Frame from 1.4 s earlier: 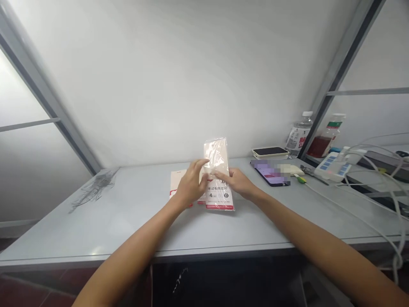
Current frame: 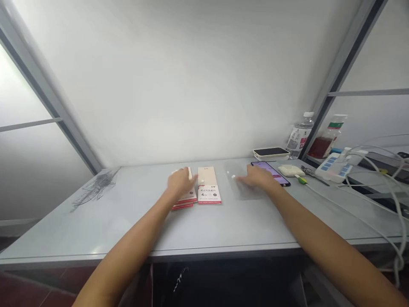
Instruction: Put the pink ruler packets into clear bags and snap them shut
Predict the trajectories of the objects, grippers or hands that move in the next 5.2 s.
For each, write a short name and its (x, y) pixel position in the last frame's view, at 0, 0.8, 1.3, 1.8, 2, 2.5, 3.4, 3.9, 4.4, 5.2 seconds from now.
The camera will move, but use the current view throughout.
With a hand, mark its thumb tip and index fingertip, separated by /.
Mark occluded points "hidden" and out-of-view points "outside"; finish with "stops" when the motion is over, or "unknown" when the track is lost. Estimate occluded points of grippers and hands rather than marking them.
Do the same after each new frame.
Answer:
pink ruler packet in clear bag: (208, 185) (206, 183) (215, 178) (216, 179) (217, 177) (215, 179) (215, 184) stops
right hand: (235, 176)/(246, 173) (215, 183)/(217, 188) (212, 178)/(210, 183) (213, 182)/(213, 186) (216, 179)/(214, 183) (216, 186)/(216, 190) (218, 191)/(213, 193) unknown

